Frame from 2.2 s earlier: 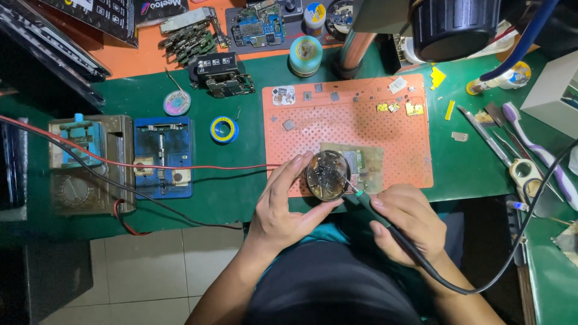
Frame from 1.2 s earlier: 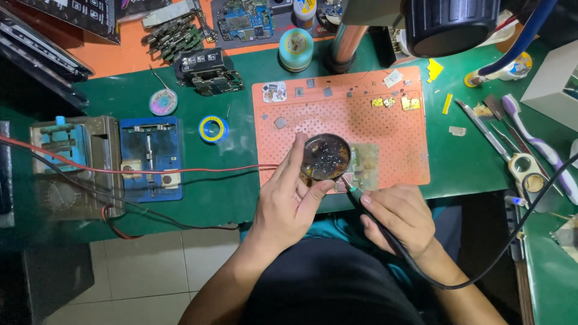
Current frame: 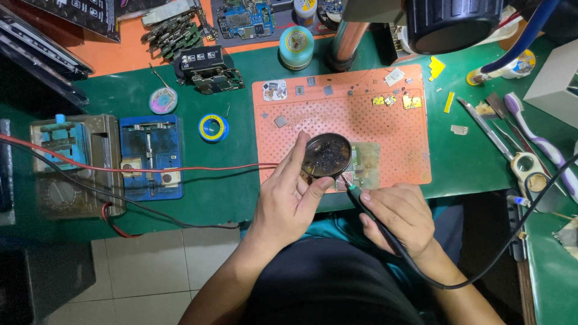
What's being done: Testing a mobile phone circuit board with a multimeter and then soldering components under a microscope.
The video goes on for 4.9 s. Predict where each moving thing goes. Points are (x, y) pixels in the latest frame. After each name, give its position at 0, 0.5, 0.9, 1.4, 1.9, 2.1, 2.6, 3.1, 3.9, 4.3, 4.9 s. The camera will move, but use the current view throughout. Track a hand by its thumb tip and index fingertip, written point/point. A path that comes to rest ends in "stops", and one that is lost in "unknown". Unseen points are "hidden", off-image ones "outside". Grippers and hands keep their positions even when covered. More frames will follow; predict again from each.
round metal flux tin: (326, 155) (326, 155) (326, 155) (325, 155) (319, 152) (318, 152) (316, 152) (316, 152) (317, 152) (316, 151) (335, 170)
green-handled soldering iron: (368, 207) (367, 207) (367, 206) (366, 207) (367, 205) (366, 205) (364, 207) (364, 204) (364, 204) (364, 204) (381, 209)
left hand: (324, 179)/(302, 136) (323, 179)/(302, 136) (323, 179)/(302, 136) (323, 178)/(301, 135) (317, 176)/(294, 135) (315, 175)/(292, 135) (313, 176)/(290, 135) (312, 176)/(290, 135) (313, 176)/(290, 134) (312, 176)/(289, 135) (335, 201)/(313, 149)
right hand: (361, 217)/(359, 201) (361, 217)/(360, 202) (361, 217)/(360, 202) (360, 218)/(358, 202) (360, 216)/(359, 201) (361, 216)/(359, 200) (359, 219)/(356, 203) (360, 216)/(358, 200) (360, 216)/(358, 200) (361, 216)/(358, 200) (375, 217)/(381, 202)

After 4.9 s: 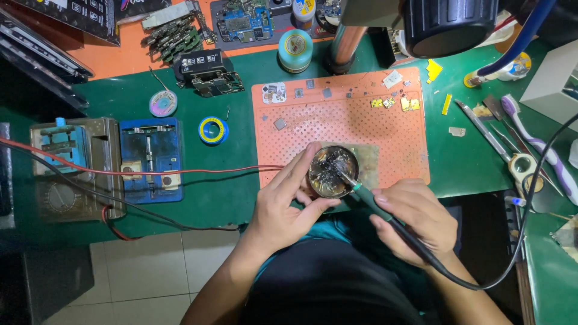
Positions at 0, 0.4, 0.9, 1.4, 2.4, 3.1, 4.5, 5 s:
round metal flux tin: (333, 172) (331, 176) (331, 178) (325, 172) (318, 172) (317, 155) stops
green-handled soldering iron: (379, 209) (373, 211) (376, 208) (384, 212) (389, 221) (370, 210) stops
left hand: (334, 202)/(311, 150) (336, 205)/(314, 154) (335, 206)/(314, 157) (330, 201)/(306, 153) (328, 203)/(301, 153) (316, 182)/(289, 142) stops
right hand: (373, 218)/(379, 203) (362, 218)/(363, 204) (365, 215)/(366, 202) (377, 221)/(381, 202) (384, 233)/(387, 214) (361, 219)/(361, 207) stops

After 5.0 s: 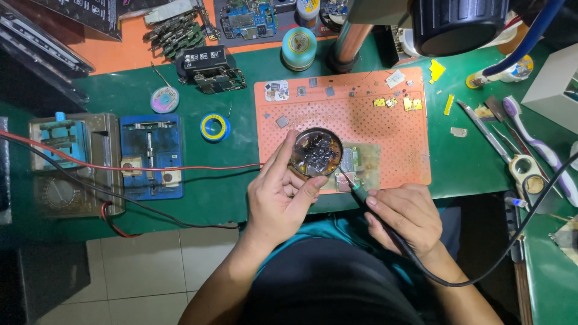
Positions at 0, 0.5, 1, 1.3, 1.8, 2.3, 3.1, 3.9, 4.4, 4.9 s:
round metal flux tin: (317, 153) (315, 152) (314, 150) (318, 155) (327, 172) (310, 153) (307, 150) (308, 150) (309, 153) (300, 161)
green-handled soldering iron: (370, 206) (369, 204) (370, 203) (400, 208) (378, 205) (397, 210) (373, 206) (373, 205) (396, 203) (367, 156)
left hand: (318, 179)/(289, 138) (317, 178)/(288, 136) (317, 178)/(286, 135) (323, 187)/(296, 139) (325, 202)/(312, 154) (317, 183)/(282, 135) (315, 178)/(269, 128) (315, 180)/(270, 130) (318, 182)/(266, 131) (316, 188)/(273, 139)
right hand: (366, 217)/(364, 205) (364, 216)/(363, 204) (366, 216)/(365, 203) (395, 218)/(397, 197) (385, 213)/(368, 195) (395, 220)/(389, 203) (371, 216)/(365, 203) (371, 216)/(365, 204) (389, 217)/(383, 196) (348, 189)/(350, 158)

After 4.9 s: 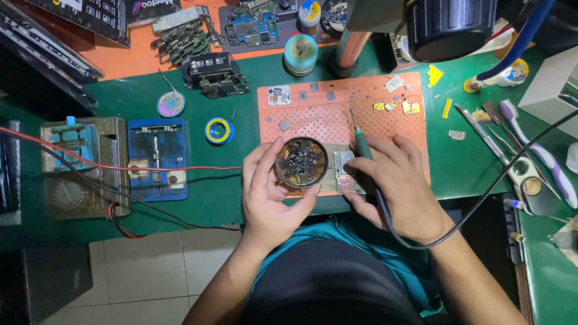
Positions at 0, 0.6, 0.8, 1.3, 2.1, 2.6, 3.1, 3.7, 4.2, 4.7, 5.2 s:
round metal flux tin: (302, 162) (306, 163) (323, 170) (333, 183) (309, 159) (310, 160) stops
green-handled soldering iron: (367, 158) (377, 156) (398, 190) (380, 202) (396, 211) (380, 209) (379, 207) (378, 206) (378, 207) (378, 207) (408, 207)
left hand: (317, 189)/(276, 141) (321, 191)/(283, 142) (333, 199)/(298, 144) (336, 213)/(301, 145) (321, 190)/(263, 137) (322, 192)/(264, 139) stops
right hand: (348, 190)/(350, 159) (347, 196)/(358, 160) (384, 217)/(383, 188) (382, 205)/(371, 194) (389, 215)/(392, 204) (372, 214)/(375, 204) (370, 215)/(373, 204) (370, 213)/(373, 202) (369, 214)/(372, 204) (369, 213)/(373, 203) (405, 216)/(406, 198)

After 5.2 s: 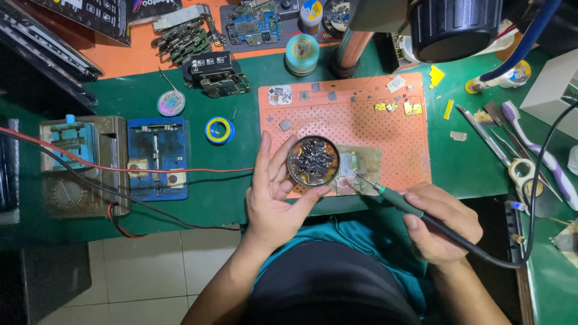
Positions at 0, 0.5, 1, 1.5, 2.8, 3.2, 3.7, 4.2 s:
round metal flux tin: (313, 161) (327, 175) (334, 181) (309, 172) (287, 168) stops
green-handled soldering iron: (408, 208) (375, 213) (372, 212) (400, 210) (377, 206) (377, 206) (377, 204) (409, 206)
left hand: (325, 194)/(268, 138) (333, 205)/(282, 141) (337, 211)/(291, 144) (326, 199)/(266, 158) (313, 192)/(244, 165) stops
right hand: (404, 216)/(406, 198) (368, 219)/(369, 204) (367, 219)/(366, 207) (393, 220)/(398, 204) (371, 213)/(376, 202) (371, 212)/(376, 201) (372, 212)/(376, 202) (401, 209)/(406, 194)

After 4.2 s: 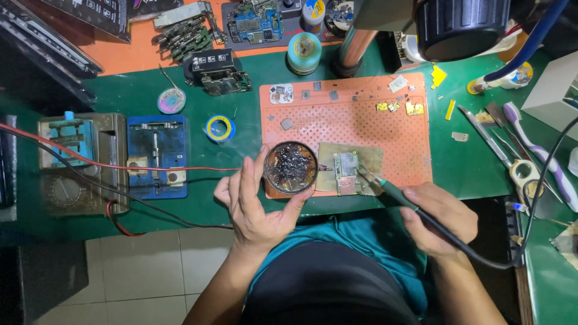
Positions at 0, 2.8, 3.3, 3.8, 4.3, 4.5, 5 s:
round metal flux tin: (291, 167) hidden (359, 188) (466, 164) (461, 161) stops
black multimeter test lead: (145, 203) (145, 203) (145, 203) (145, 203) (145, 203) (145, 203) (157, 197)
metal tweezers: (517, 143) (517, 143) (517, 143) (517, 143) (517, 143) (517, 143) (526, 176)

